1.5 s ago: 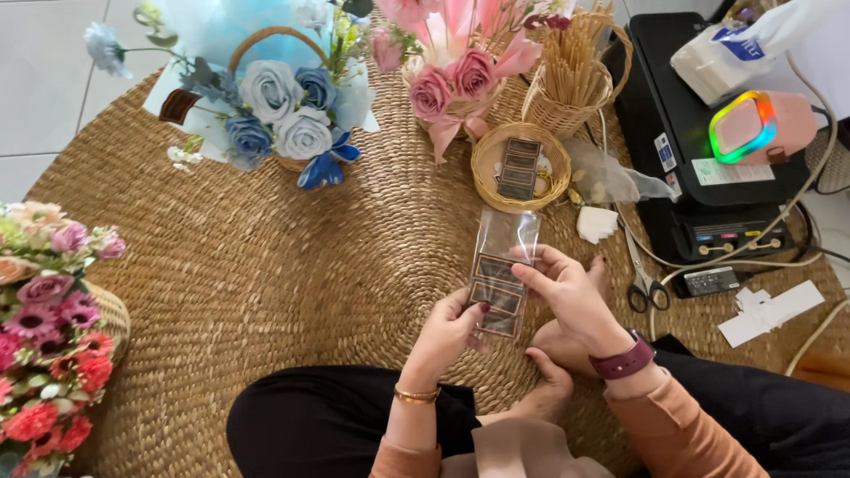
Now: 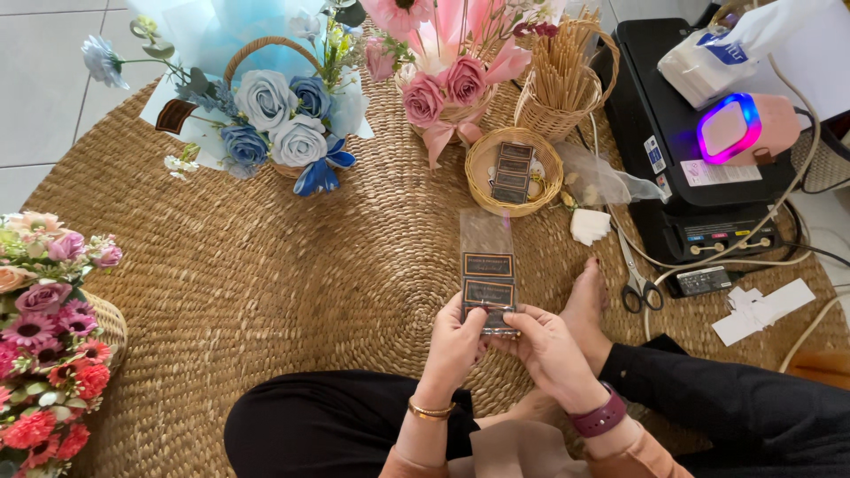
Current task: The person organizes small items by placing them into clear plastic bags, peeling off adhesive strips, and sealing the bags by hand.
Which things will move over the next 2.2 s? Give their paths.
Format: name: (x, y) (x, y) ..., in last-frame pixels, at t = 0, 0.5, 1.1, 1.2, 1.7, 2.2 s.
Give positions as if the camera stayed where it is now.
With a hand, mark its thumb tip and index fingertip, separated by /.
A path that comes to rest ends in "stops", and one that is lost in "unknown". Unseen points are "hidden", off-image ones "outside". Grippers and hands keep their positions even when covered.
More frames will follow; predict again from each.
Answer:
clear plastic bag of dark brown labels: (489, 281) (486, 279) (512, 273) (525, 215) (514, 179) (510, 174)
left hand: (485, 317)/(492, 312) (488, 317)/(496, 312) (499, 323)/(501, 316) (487, 316)/(484, 306) (474, 308)/(475, 307) (474, 315)/(474, 316)
right hand: (507, 320)/(494, 317) (528, 307)/(556, 282) (536, 280)/(520, 244) (546, 207)/(533, 192) (546, 184)/(559, 183) (500, 187)/(523, 176)

